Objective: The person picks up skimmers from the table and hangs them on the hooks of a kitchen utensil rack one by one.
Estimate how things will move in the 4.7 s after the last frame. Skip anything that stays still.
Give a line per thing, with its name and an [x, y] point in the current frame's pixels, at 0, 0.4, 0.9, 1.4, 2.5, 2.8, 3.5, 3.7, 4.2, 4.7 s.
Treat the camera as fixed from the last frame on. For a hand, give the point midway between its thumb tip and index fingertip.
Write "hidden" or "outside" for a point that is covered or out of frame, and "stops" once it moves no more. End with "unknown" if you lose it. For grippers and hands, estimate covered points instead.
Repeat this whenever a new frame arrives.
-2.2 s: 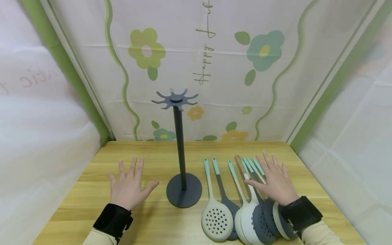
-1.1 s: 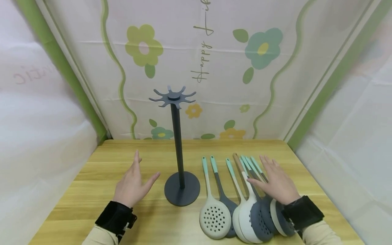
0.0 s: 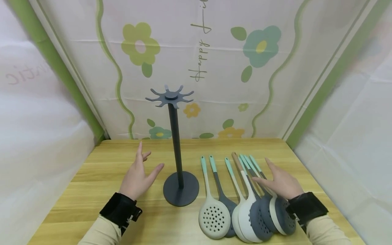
left hand: [149, 154] [149, 150] [152, 149] [155, 147] [173, 144] [176, 145] [181, 150] [181, 153] stops
right hand: [262, 170] [265, 172] [268, 175] [273, 179] [268, 182] [268, 183] [269, 183] [269, 183] [269, 183] [272, 182]

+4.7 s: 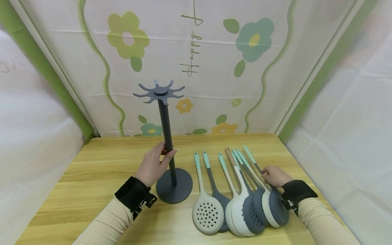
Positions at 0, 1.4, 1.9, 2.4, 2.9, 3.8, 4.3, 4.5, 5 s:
dark gray skimmer with mint handle: [267, 181] [266, 177] [266, 177] [265, 176] [264, 174] [262, 172] [260, 171] [259, 170] [257, 168]
right hand: [264, 177] [261, 173] [260, 173] [260, 172] [259, 170] [258, 169] [255, 169] [254, 168] [253, 165]

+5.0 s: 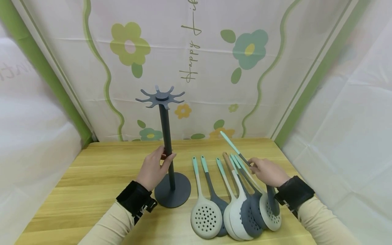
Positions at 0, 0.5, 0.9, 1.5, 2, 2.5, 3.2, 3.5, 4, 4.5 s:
dark gray skimmer with mint handle: [254, 171] [254, 170] [253, 169] [252, 166] [252, 165] [251, 164] [250, 162] [249, 162] [247, 161] [245, 160]
right hand: [250, 168] [249, 168] [249, 166] [247, 164] [247, 163] [247, 162] [246, 160] [245, 160] [243, 159] [241, 159]

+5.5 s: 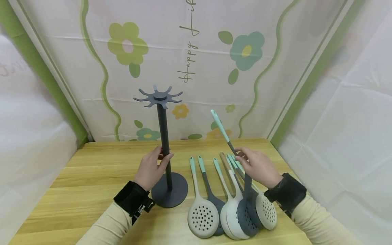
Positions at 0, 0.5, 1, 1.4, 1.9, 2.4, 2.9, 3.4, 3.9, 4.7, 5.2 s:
dark gray skimmer with mint handle: [237, 157] [233, 156] [229, 153] [227, 151] [221, 149] [218, 147] [215, 146] [212, 142] [211, 141] [207, 140] [206, 139]
right hand: [236, 156] [232, 156] [230, 156] [227, 155] [222, 153] [218, 153] [214, 151] [211, 147] [210, 146] [207, 144] [206, 144]

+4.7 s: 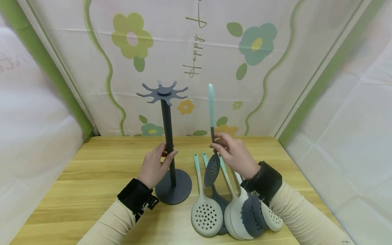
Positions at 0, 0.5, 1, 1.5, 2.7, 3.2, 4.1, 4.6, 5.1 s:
dark gray skimmer with mint handle: [213, 138] [212, 138] [209, 136] [205, 136] [200, 136] [199, 136] [190, 140] [187, 139] [184, 138]
right hand: [213, 143] [212, 143] [208, 140] [204, 141] [200, 141] [200, 141] [191, 145] [188, 144] [184, 144]

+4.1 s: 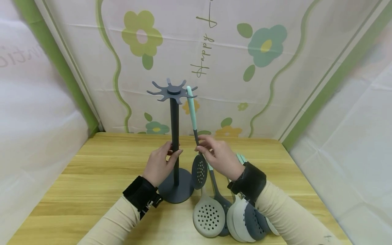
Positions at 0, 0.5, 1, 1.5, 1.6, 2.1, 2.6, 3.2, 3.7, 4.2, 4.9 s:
dark gray skimmer with mint handle: [197, 140] [193, 138] [190, 137] stops
right hand: [197, 145] [194, 144] [190, 144] [190, 143] [189, 143] [191, 145] [196, 147] [204, 147] [207, 149] [210, 151] [217, 153]

